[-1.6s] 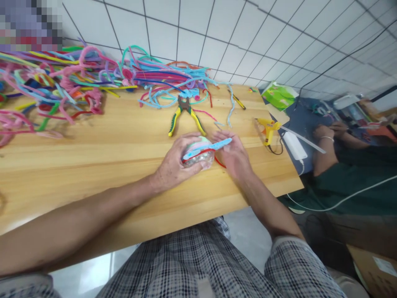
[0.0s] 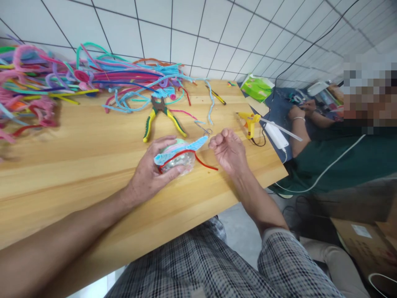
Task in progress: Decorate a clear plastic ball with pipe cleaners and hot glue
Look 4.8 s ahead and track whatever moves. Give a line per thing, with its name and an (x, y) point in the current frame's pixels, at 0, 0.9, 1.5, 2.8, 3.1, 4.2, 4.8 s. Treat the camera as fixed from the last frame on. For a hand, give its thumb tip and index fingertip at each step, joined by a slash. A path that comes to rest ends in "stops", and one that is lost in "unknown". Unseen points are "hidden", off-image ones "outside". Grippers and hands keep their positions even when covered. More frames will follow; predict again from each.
clear plastic ball wrapped with pipe cleaners: (177, 158) (177, 158) (177, 158) (178, 158) (178, 158) hidden (165, 139)
right hand: (223, 123)/(224, 136) (218, 134)/(223, 134) (221, 136)/(225, 144) (221, 138)/(224, 141) (222, 136)/(228, 142) (239, 123)/(235, 125) (228, 132)/(222, 134)

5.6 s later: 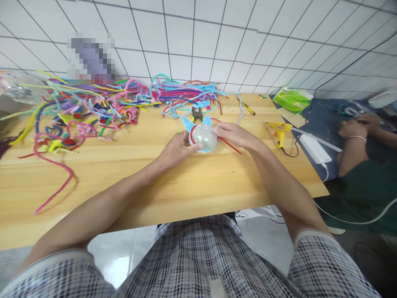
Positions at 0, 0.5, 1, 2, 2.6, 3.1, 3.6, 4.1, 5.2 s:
clear plastic ball wrapped with pipe cleaners: (203, 138) (208, 142) (208, 142) (210, 143) (204, 150) (203, 150) (203, 151) (202, 150) (199, 153)
left hand: (204, 144)/(194, 142) (207, 159)/(202, 133) (206, 158)/(202, 133) (198, 156)/(203, 133) (209, 165)/(205, 135) (208, 165)/(205, 138) (209, 165)/(205, 138) (208, 163)/(204, 136) (204, 153)/(200, 141)
right hand: (209, 130)/(213, 136) (217, 139)/(214, 142) (220, 142)/(214, 134) unknown

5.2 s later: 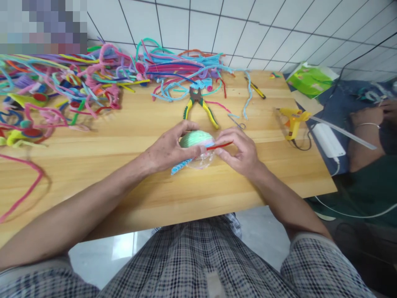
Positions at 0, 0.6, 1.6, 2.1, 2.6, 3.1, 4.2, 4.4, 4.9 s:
clear plastic ball wrapped with pipe cleaners: (198, 148) (199, 152) (199, 149) (202, 148) (208, 145) (207, 147) (206, 149) (207, 147) (206, 151)
left hand: (204, 149)/(199, 133) (204, 141)/(201, 139) (211, 152)/(206, 133) (211, 148)/(205, 130) (212, 156)/(214, 121) (212, 156)/(215, 127) (206, 149)/(207, 129) (212, 159)/(209, 129) (210, 160)/(209, 132)
right hand: (213, 151)/(213, 146) (215, 148)/(218, 152) (217, 148)/(218, 149) (218, 145)/(219, 140) (218, 135)/(210, 121) (218, 143)/(219, 115) (217, 136)/(221, 136) (217, 136)/(221, 136) (216, 137)/(217, 139)

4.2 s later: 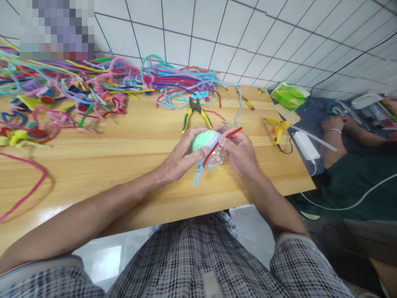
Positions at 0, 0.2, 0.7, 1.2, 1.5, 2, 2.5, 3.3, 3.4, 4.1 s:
left hand: (208, 149)/(208, 132) (213, 158)/(209, 133) (211, 159)/(209, 136) (214, 164)/(210, 137) (214, 162)/(211, 136) (215, 155)/(217, 131) (215, 160)/(213, 133) (212, 165)/(201, 131) (212, 166)/(204, 128) (210, 161)/(205, 129)
right hand: (218, 138)/(220, 139) (217, 138)/(220, 139) (216, 139)/(216, 142) (219, 139)/(223, 142) (217, 138)/(216, 132) (217, 135)/(213, 130) (213, 145)/(215, 128) (213, 148)/(218, 125) (212, 149)/(217, 126) (207, 150)/(214, 128)

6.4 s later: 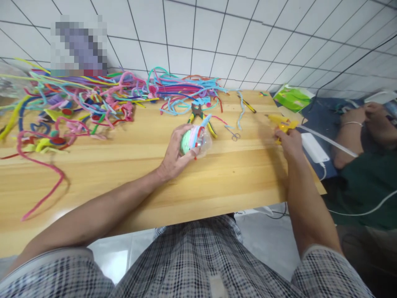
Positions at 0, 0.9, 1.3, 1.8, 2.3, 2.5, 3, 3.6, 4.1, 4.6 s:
yellow hot glue gun: (283, 125) (235, 140) (233, 141) (232, 142) (232, 142) stops
right hand: (272, 126)/(277, 130) (227, 152)/(225, 153) (226, 151)/(223, 154) (225, 153)/(223, 155) (226, 152)/(224, 155) (226, 151)/(224, 155) (226, 152)/(228, 156) (227, 152)/(229, 156) stops

